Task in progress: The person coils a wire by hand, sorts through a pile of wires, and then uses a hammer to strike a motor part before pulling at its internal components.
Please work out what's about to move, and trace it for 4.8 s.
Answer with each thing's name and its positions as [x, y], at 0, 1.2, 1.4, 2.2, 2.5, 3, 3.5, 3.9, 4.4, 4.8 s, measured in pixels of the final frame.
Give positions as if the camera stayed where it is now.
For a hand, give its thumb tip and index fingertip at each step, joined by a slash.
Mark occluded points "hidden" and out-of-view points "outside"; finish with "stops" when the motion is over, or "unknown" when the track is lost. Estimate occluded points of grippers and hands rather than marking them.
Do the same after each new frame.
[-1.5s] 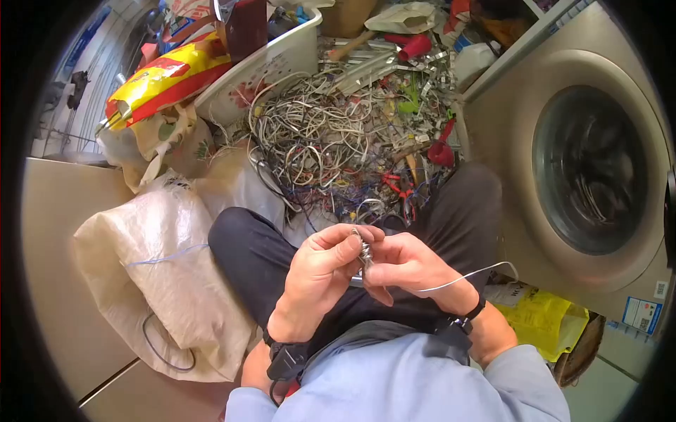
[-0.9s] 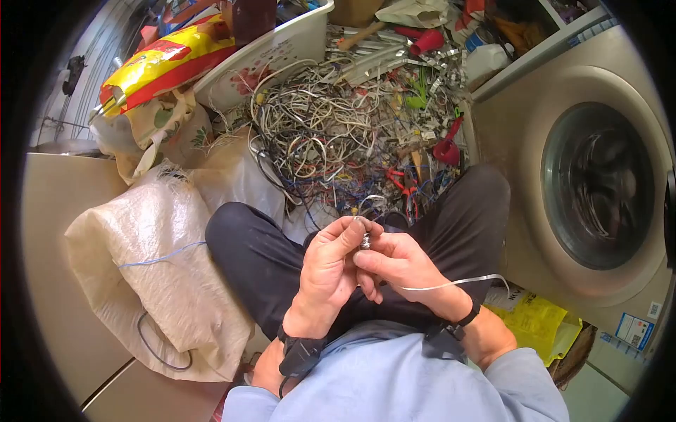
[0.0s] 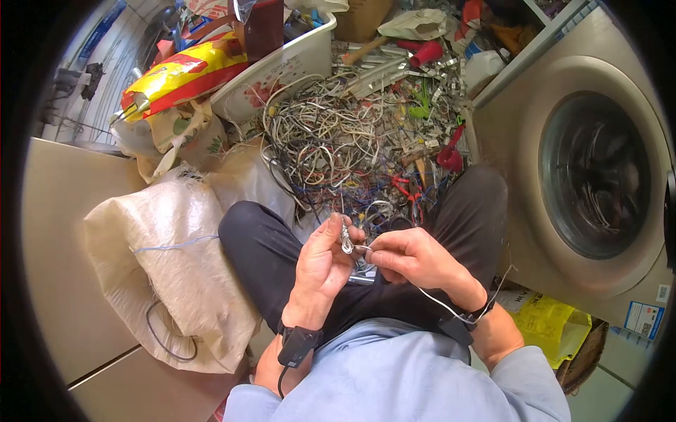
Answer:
small silver wire coil: [348, 242] [360, 236] [354, 233] [369, 224] [359, 222] [362, 230] [358, 218] [350, 223] [351, 225] [361, 234]
left hand: [331, 215]/[344, 220] [340, 218]/[351, 220] [351, 223]/[349, 216] [352, 209]/[358, 207] [349, 209]/[349, 205] [353, 221]/[355, 218] [340, 204]/[349, 206] [350, 216]/[347, 213] [353, 219]/[351, 214] [355, 222]/[357, 220]
right hand: [374, 257]/[372, 263] [382, 226]/[381, 222] [382, 227]/[383, 225] [376, 240]/[382, 242] [379, 232]/[382, 230] [375, 227]/[385, 221] [366, 235]/[369, 235] [363, 229]/[375, 227] [369, 226]/[375, 226] [374, 236]/[384, 228]

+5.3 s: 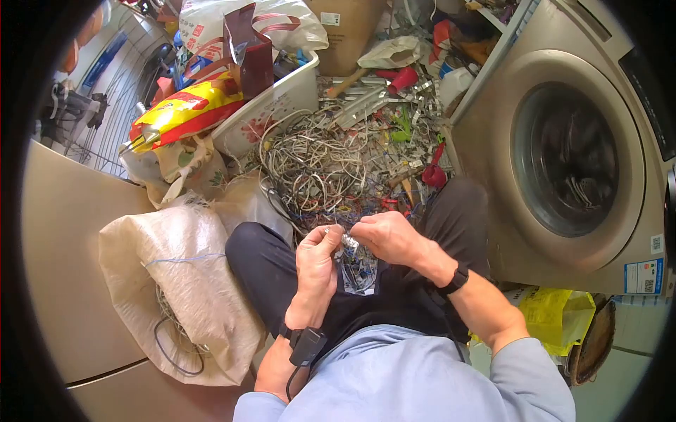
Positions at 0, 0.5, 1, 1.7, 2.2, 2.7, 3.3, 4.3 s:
small silver wire coil: [348, 239] [341, 237] [346, 237] [361, 241] [358, 232] [364, 255] [355, 231] [389, 206]
left hand: [335, 228]/[337, 228] [338, 227]/[336, 225] [346, 237]/[347, 223] [360, 255]/[358, 241] [355, 242]/[354, 229] [363, 269]/[369, 260] [362, 237]/[360, 227] [379, 209]/[385, 198]
right hand: [359, 241]/[362, 240] [352, 239]/[357, 240] [361, 245]/[361, 243] [364, 226]/[363, 221] [373, 240]/[376, 238] [368, 246]/[369, 252] [361, 233]/[363, 223] [393, 214]/[395, 197]

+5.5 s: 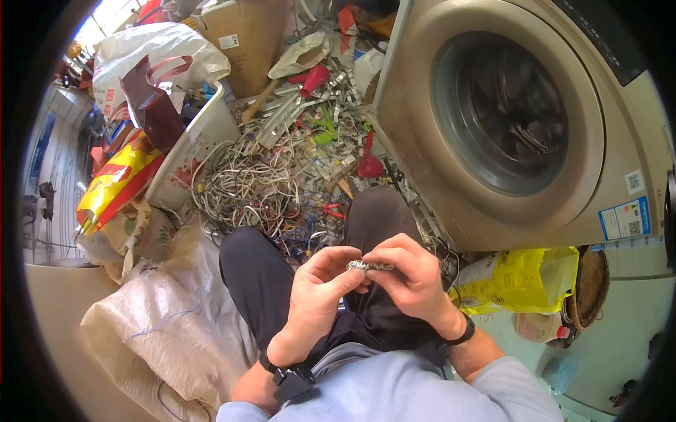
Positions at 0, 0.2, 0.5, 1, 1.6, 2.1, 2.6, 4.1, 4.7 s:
small silver wire coil: [365, 266] [357, 270] [351, 263] [296, 290] [324, 279] [357, 265] [344, 271] hidden hidden
left hand: [359, 273]/[359, 252] [349, 277]/[345, 259] [322, 271]/[331, 247] [257, 250]/[305, 239] [285, 259]/[329, 244] [309, 259]/[335, 259] [333, 275]/[338, 266] [301, 235]/[295, 225] [309, 238]/[303, 228]
right hand: [373, 271]/[369, 255] [362, 278]/[358, 258] [356, 276]/[356, 252] [356, 270]/[355, 260] [327, 292]/[324, 277] [356, 263]/[343, 242] [348, 290]/[358, 254] unknown

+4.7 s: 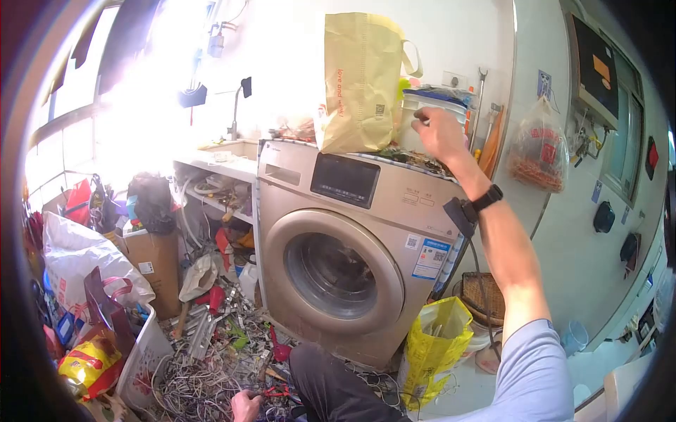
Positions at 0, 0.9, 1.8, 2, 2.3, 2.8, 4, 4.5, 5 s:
bundle of blue and white wires: hidden hidden [251, 399] [250, 405] [243, 415] [237, 410] [202, 362] [219, 360] [201, 365]
left hand: [261, 398]/[254, 395] [179, 377]/[176, 377] [178, 373]/[173, 372] [178, 375]/[173, 374] [181, 380]/[176, 378] [189, 382]/[183, 380] [209, 354]/[214, 365] [219, 354]/[222, 363] [206, 359]/[211, 363]
right hand: [415, 123]/[418, 117] [309, 339]/[305, 334] [242, 389]/[246, 393] [243, 399]/[247, 399] [250, 416]/[252, 417] [243, 409]/[244, 408] [288, 391]/[295, 387] [241, 367]/[243, 366] [199, 342]/[192, 344]

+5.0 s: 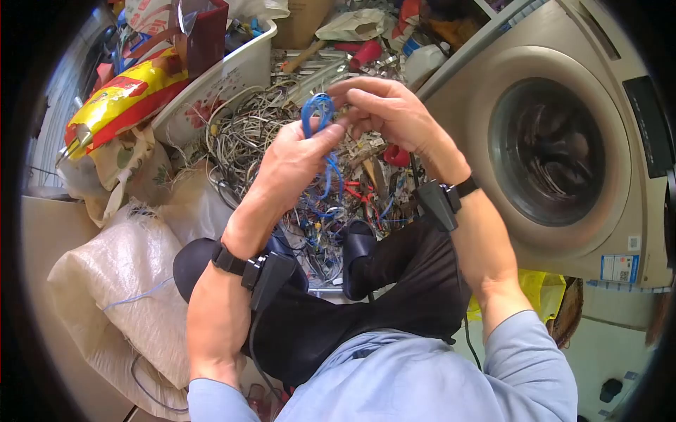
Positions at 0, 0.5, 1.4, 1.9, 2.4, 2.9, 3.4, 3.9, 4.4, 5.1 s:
bundle of blue and white wires: [320, 132] [265, 109] [294, 108] [289, 128] [245, 117] [242, 119] [250, 124] [247, 123] [243, 119] [307, 158]
left hand: [339, 128]/[340, 136] [283, 94]/[289, 105] [309, 104]/[309, 116] [297, 106]/[311, 112] [260, 103]/[266, 113] [262, 111]/[262, 122] [270, 115]/[270, 126] [268, 115]/[267, 127] [265, 112]/[262, 127] [319, 166]/[315, 177]
right hand: [351, 92]/[330, 90] [382, 218]/[383, 219] [372, 168]/[377, 168] [301, 119]/[299, 111] [310, 223]/[310, 220] [321, 247]/[326, 246] [311, 251]/[325, 255] [324, 251]/[327, 250] [312, 240]/[314, 245] [333, 188]/[329, 191]

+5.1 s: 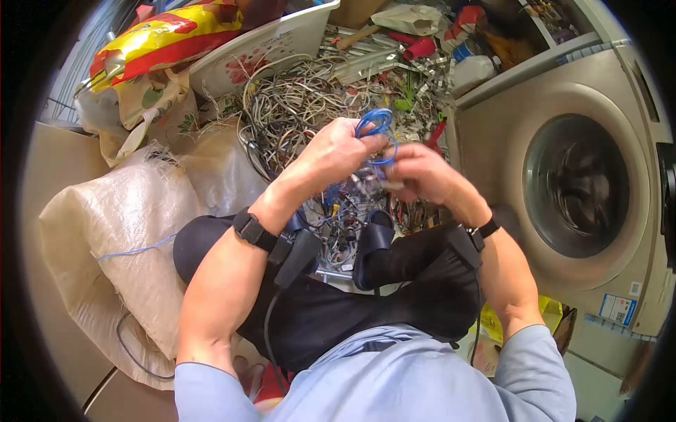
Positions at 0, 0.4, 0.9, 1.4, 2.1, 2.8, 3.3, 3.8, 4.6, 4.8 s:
bundle of blue and white wires: [369, 135] [337, 125] [352, 136] [322, 84] [338, 96] [320, 82] [323, 79] [319, 83] [366, 134] [344, 107]
left hand: [383, 146]/[373, 155] [370, 129]/[368, 127] [347, 150]/[339, 146] [323, 86]/[319, 89] [347, 104]/[343, 112] [343, 85]/[336, 93] [348, 84]/[341, 94] [352, 91]/[340, 97] [390, 145]/[389, 150] [372, 115]/[357, 126]
right hand: [388, 172]/[382, 174] [359, 140]/[346, 114] [384, 145]/[361, 139] [320, 218]/[326, 218] [344, 121]/[342, 128] [348, 205]/[340, 202] [348, 208]/[344, 205] [372, 195]/[377, 200] [387, 142]/[389, 138] [391, 137]/[381, 127]

